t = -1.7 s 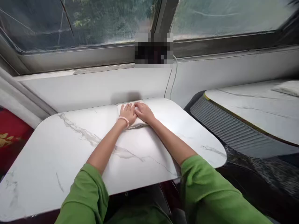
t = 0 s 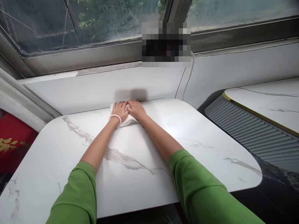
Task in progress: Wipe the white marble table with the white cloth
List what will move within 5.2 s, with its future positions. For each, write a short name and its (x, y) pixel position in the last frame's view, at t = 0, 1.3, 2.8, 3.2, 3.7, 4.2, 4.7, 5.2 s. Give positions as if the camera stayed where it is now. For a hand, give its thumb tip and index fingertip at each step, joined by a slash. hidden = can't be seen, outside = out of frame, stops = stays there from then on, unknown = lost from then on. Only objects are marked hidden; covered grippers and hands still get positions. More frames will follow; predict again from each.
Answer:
white cloth: (125, 114) (125, 148) (113, 191) (98, 141) (91, 121) (94, 143) (92, 195) (75, 133)
left hand: (127, 108)/(127, 104) (124, 143)/(124, 130) (114, 185)/(114, 163) (94, 134)/(98, 127) (89, 114)/(92, 112) (90, 136)/(94, 129) (86, 181)/(94, 162) (70, 129)/(76, 123)
right hand: (129, 106)/(126, 106) (124, 138)/(121, 128) (116, 179)/(108, 159) (98, 136)/(96, 125) (91, 116)/(90, 111) (94, 139)/(92, 127) (90, 185)/(89, 163) (71, 130)/(75, 122)

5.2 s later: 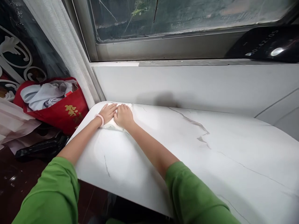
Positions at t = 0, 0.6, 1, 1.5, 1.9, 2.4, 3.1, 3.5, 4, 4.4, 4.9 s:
white cloth: (117, 117) (111, 115) (83, 152) (92, 129) (105, 111) (109, 123) (119, 154) (124, 112) (130, 112) (143, 144) (172, 168)
left hand: (114, 112)/(119, 108) (109, 110)/(114, 107) (82, 145)/(88, 135) (90, 123)/(94, 117) (104, 105)/(108, 102) (106, 118)/(109, 112) (116, 147)/(119, 136) (124, 108)/(126, 104) (129, 107)/(131, 103) (143, 137)/(146, 128) (173, 159)/(175, 146)
right hand: (116, 113)/(119, 107) (111, 111)/(114, 104) (81, 149)/(86, 132) (91, 120)/(91, 116) (106, 104)/(106, 102) (108, 116)/(107, 111) (119, 145)/(115, 133) (127, 107)/(123, 103) (133, 106)/(129, 102) (148, 137)/(142, 126) (175, 156)/(165, 140)

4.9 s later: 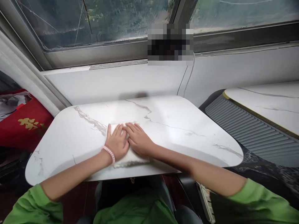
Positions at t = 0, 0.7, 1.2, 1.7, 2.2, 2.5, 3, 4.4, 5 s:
white cloth: (128, 146) (121, 107) (138, 127) (162, 148) (144, 106) (144, 104) (172, 133) (175, 103) (181, 136)
left hand: (127, 139)/(129, 129) (121, 101)/(122, 97) (138, 122)/(137, 113) (167, 145)/(163, 129) (146, 101)/(146, 98) (144, 99)/(145, 97) (180, 129)/(174, 119) (177, 99)/(177, 95) (187, 134)/(186, 124)
right hand: (129, 136)/(122, 127) (124, 99)/(119, 98) (140, 119)/(134, 114) (165, 138)/(156, 127) (147, 100)/(141, 97) (147, 98)/(141, 96) (180, 128)/(170, 119) (179, 98)/(172, 94) (191, 134)/(180, 123)

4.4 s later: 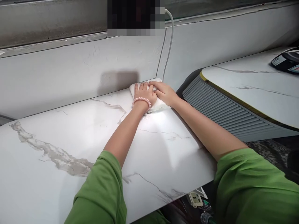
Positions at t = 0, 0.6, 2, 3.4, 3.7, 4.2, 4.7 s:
white cloth: (150, 97) (160, 146) (125, 112) (99, 109) (101, 124) (96, 210) (73, 127)
left hand: (152, 92)/(152, 86) (167, 144)/(165, 128) (124, 108)/(125, 101) (96, 104)/(101, 97) (98, 119)/(102, 110) (94, 204)/(99, 177) (66, 124)/(73, 115)
right hand: (154, 91)/(146, 86) (171, 144)/(158, 130) (126, 107)/(119, 103) (98, 101)/(94, 100) (100, 117)/(95, 115) (97, 208)/(86, 188) (69, 125)/(65, 117)

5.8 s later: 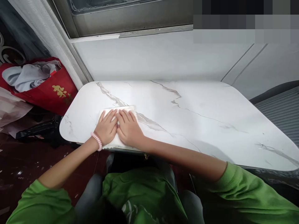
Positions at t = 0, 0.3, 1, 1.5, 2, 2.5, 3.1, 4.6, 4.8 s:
white cloth: (118, 128) (108, 121) (108, 90) (93, 119) (83, 119) (102, 90) (106, 101) (135, 88) (141, 101)
left hand: (116, 123)/(122, 115) (106, 117)/(111, 110) (106, 87)/(112, 84) (90, 119)/(96, 110) (81, 115)/(87, 108) (100, 85)/(105, 82) (103, 96)/(107, 92) (135, 83)/(138, 79) (141, 95)/(143, 90)
right hand: (118, 126)/(116, 114) (107, 119)/(105, 108) (107, 87)/(106, 82) (89, 120)/(90, 110) (80, 113)/(79, 108) (102, 84)/(99, 82) (106, 95)/(102, 93) (138, 81)/(133, 81) (144, 93)/(139, 91)

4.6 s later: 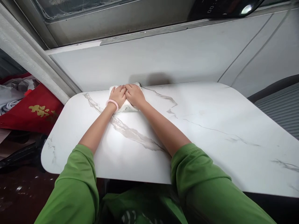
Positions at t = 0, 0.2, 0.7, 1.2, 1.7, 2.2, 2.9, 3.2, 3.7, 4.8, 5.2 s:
white cloth: (125, 98) (133, 114) (162, 158) (152, 102) (152, 95) (165, 123) (182, 129) (173, 98) (174, 96) (241, 122) (223, 95)
left hand: (125, 93)/(128, 89) (133, 108)/(135, 101) (166, 156)/(168, 137) (155, 97)/(156, 90) (154, 89)/(155, 85) (169, 117)/(168, 108) (190, 125)/(191, 110) (176, 92)/(176, 85) (177, 91)/(177, 84) (266, 124)/(257, 109) (230, 88)/(229, 83)
right hand: (127, 92)/(123, 91) (135, 106)/(129, 104) (168, 152)/(152, 138) (156, 95)/(149, 93) (156, 88)/(151, 87) (172, 115)/(162, 110) (192, 121)/(180, 112) (179, 90)/(170, 87) (181, 89)/(172, 87) (262, 119)/(245, 112) (234, 84)/(221, 83)

